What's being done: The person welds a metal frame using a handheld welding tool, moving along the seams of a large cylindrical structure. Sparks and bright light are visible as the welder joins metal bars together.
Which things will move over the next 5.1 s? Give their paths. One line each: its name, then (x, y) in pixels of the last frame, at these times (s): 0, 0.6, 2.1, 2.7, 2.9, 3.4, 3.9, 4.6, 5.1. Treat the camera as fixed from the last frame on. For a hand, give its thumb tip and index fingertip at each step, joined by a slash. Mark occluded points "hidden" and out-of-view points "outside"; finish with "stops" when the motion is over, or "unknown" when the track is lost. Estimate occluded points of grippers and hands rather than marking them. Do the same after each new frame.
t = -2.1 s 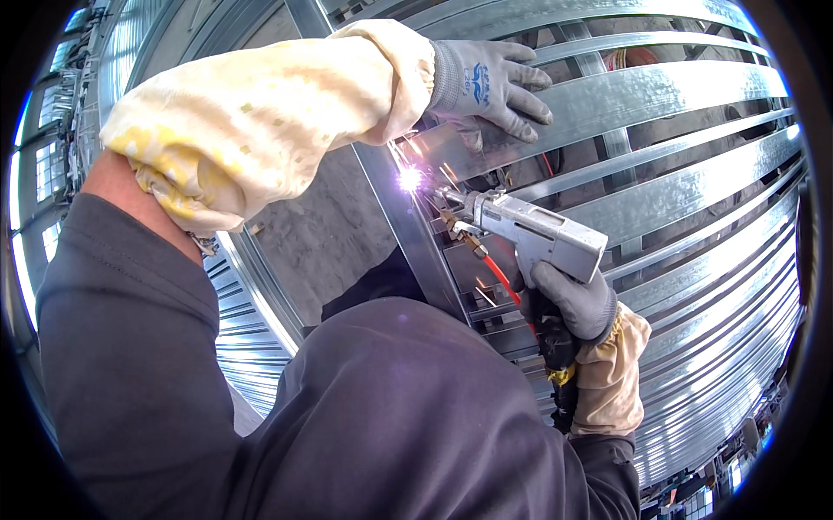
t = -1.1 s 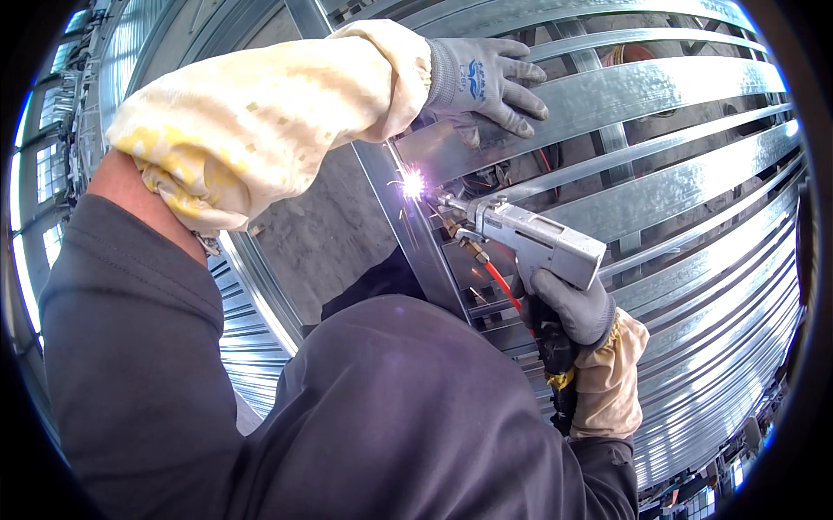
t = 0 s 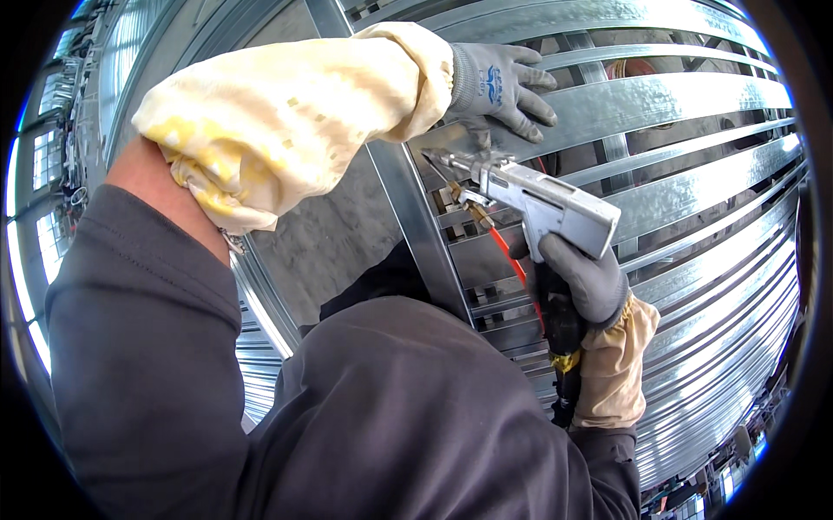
silver handheld laser welding gun: (549, 208) (540, 191) (541, 202) (541, 209) (541, 211) (542, 218) (543, 225) (543, 233) (543, 238)
left hand: (478, 140)/(539, 139) (491, 128)/(547, 144) (477, 142)/(541, 140) (480, 137)/(541, 137) stops
right hand: (544, 240)/(532, 209) (531, 222)/(523, 199) (530, 230)/(517, 222) (530, 240)/(518, 221) (530, 243)/(518, 225) (534, 247)/(520, 230) (532, 255)/(521, 238) (534, 264)/(521, 248) (535, 269)/(524, 248)

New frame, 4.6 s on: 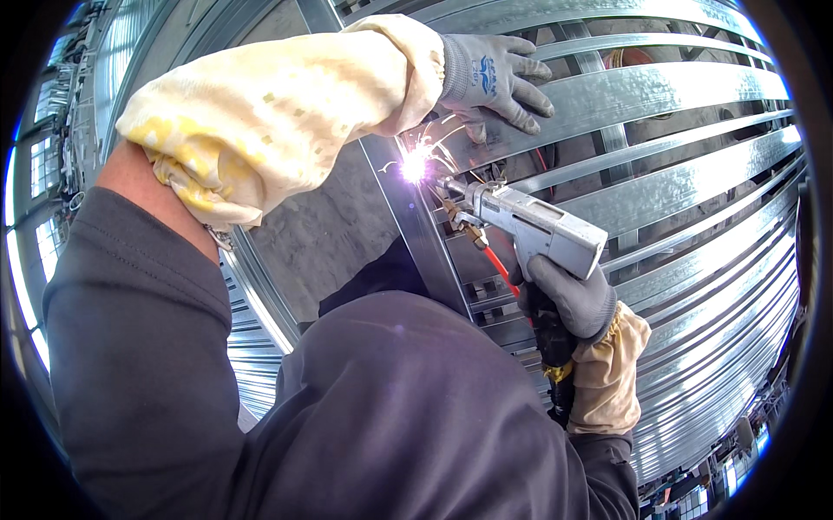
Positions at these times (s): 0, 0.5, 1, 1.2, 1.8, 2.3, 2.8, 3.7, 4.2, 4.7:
silver handheld laser welding gun: (540, 229) (541, 234) (542, 238) (542, 240) (544, 247) (559, 244) (547, 192) (535, 178) (537, 180) (542, 187)
left hand: (473, 130)/(537, 130) (473, 128)/(538, 130) (477, 131)/(537, 129) (477, 130)/(537, 129) (478, 131)/(538, 129) (485, 128)/(537, 118) (376, 145)/(377, 146) (380, 141)/(382, 142) stops
right hand: (532, 261)/(518, 245) (533, 266)/(521, 245) (534, 270)/(523, 248) (534, 273)/(523, 249) (537, 279)/(524, 254) (556, 278)/(548, 247) (540, 223)/(527, 197) (527, 207)/(514, 199) (527, 211)/(510, 198) (535, 215)/(518, 199)

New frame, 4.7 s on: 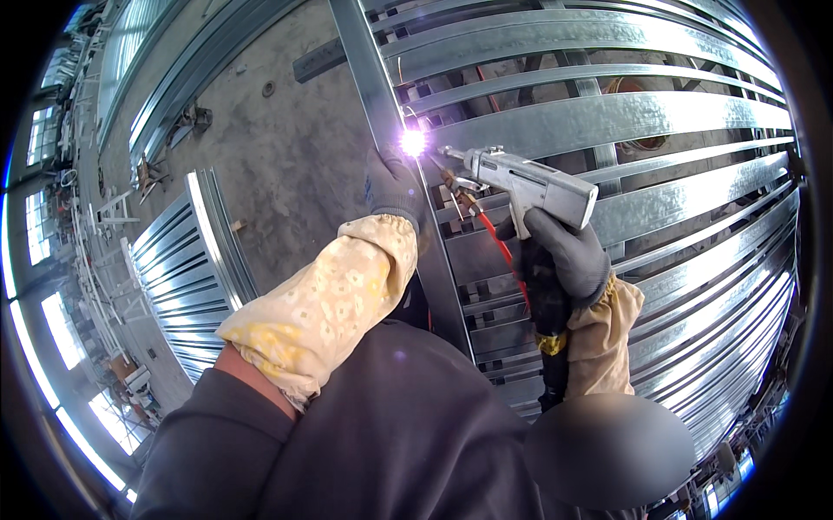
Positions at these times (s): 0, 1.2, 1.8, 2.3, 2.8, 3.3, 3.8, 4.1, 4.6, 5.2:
silver handheld laser welding gun: (536, 190) (542, 213) (544, 219) (545, 224) (545, 228) (547, 239) (547, 245) (546, 246) (572, 269) (576, 312)
left hand: (388, 141)/(388, 147) (389, 139)/(389, 148) (392, 138)/(391, 146) (393, 137)/(393, 145) (395, 137)/(394, 145) (394, 137)/(392, 149) (395, 136)/(394, 150) (394, 137)/(392, 148) (395, 136)/(389, 144) (511, 184)/(522, 108)
right hand: (529, 214)/(513, 200) (535, 235)/(522, 226) (537, 242)/(524, 237) (538, 247)/(524, 243) (538, 252)/(525, 247) (540, 267)/(526, 256) (541, 267)/(530, 262) (539, 274)/(527, 259) (567, 297)/(556, 269) (570, 339)/(561, 311)

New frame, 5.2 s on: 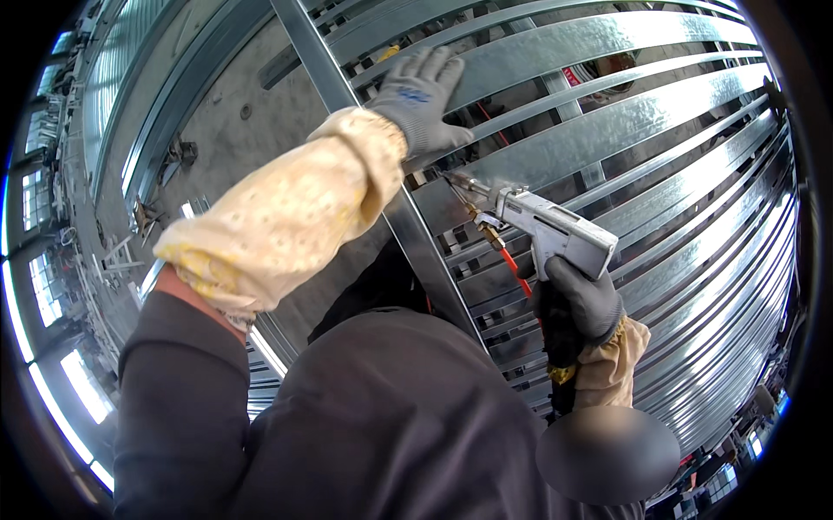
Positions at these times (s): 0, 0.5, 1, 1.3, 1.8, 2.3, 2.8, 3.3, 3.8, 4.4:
silver handheld laser welding gun: (552, 231) (528, 217) (523, 233) (542, 245) (622, 244) (551, 231) (527, 197) (519, 190) stops
left hand: (461, 130)/(454, 57) (461, 142)/(479, 64) (445, 145)/(479, 69) (450, 148)/(474, 72) (443, 151)/(465, 77) (440, 134)/(464, 77) (327, 106)/(323, 120) (327, 104)/(334, 122) stops
right hand: (551, 259)/(538, 236) (526, 251)/(512, 225) (522, 264)/(513, 240) (546, 272)/(536, 249) (625, 271)/(605, 247) (554, 260)/(540, 228) (530, 224)/(512, 204) (521, 213)/(505, 205) (517, 214)/(503, 208) (518, 219)/(505, 216)

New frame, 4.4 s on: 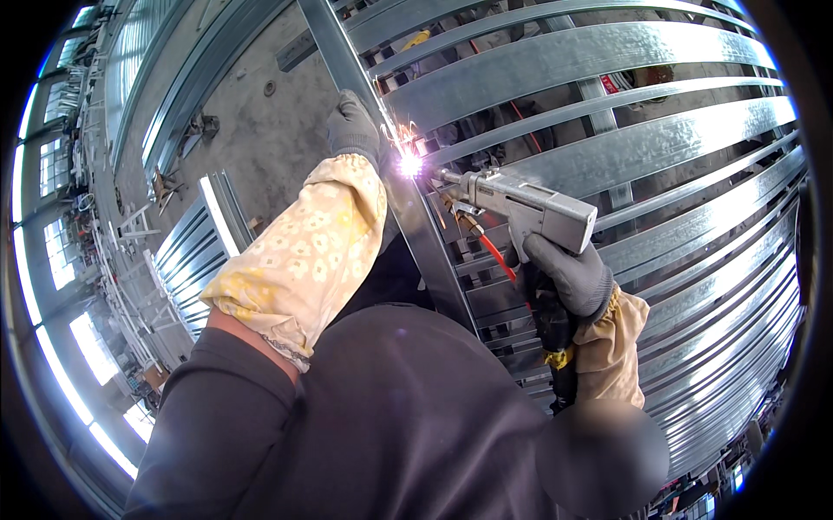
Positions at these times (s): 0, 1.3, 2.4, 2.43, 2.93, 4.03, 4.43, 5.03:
silver handheld laser welding gun: (532, 209) (535, 229) (572, 312) (570, 312) (544, 292) (542, 248) (542, 248) (542, 254)
left hand: (344, 86)/(353, 106) (341, 86)/(354, 107) (434, 122)/(405, 68) (453, 139)/(434, 76) (513, 201)/(549, 120) (501, 192)/(535, 131) stops
right hand: (528, 238)/(516, 231) (532, 258)/(522, 238) (565, 340)/(554, 319) (562, 342)/(551, 321) (538, 324)/(535, 288) (544, 274)/(526, 262) (541, 277)/(525, 262) (540, 285)/(525, 268)

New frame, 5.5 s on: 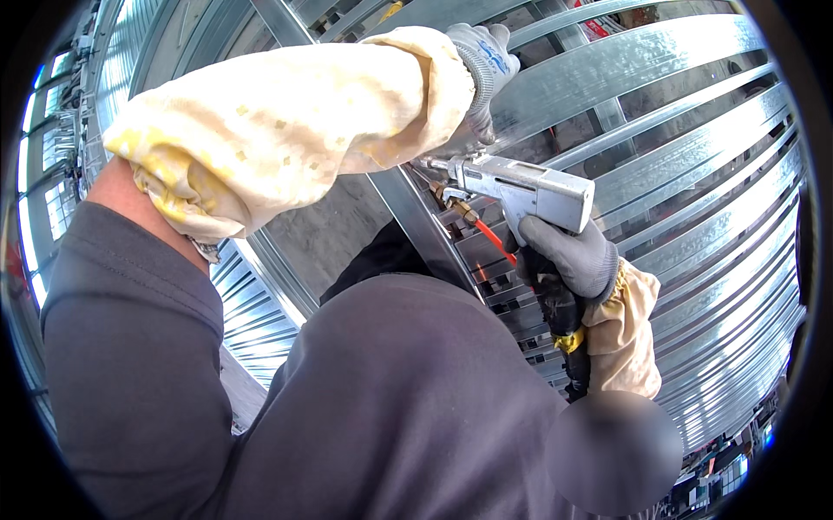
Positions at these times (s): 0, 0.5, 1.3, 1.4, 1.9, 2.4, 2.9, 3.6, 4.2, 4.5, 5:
silver handheld laser welding gun: (523, 191) (525, 199) (529, 209) (529, 211) (533, 215) (536, 222) (538, 228) (537, 230) (544, 230) (549, 233) (530, 189)
left hand: (476, 131)/(500, 66) (477, 132)/(498, 66) (473, 130)/(495, 67) (471, 131)/(494, 66) (473, 133)/(500, 65) (475, 135)/(502, 66) (477, 133)/(502, 65) (371, 106)/(331, 79) (370, 128)/(369, 131) stops
right hand: (525, 222)/(510, 206) (527, 230)/(512, 212) (529, 237)/(516, 224) (529, 238)/(517, 225) (530, 249)/(516, 229) (532, 256)/(518, 231) (534, 255)/(520, 234) (538, 258)/(526, 246) (543, 260)/(533, 249) (548, 264)/(539, 242) (532, 222)/(521, 201)

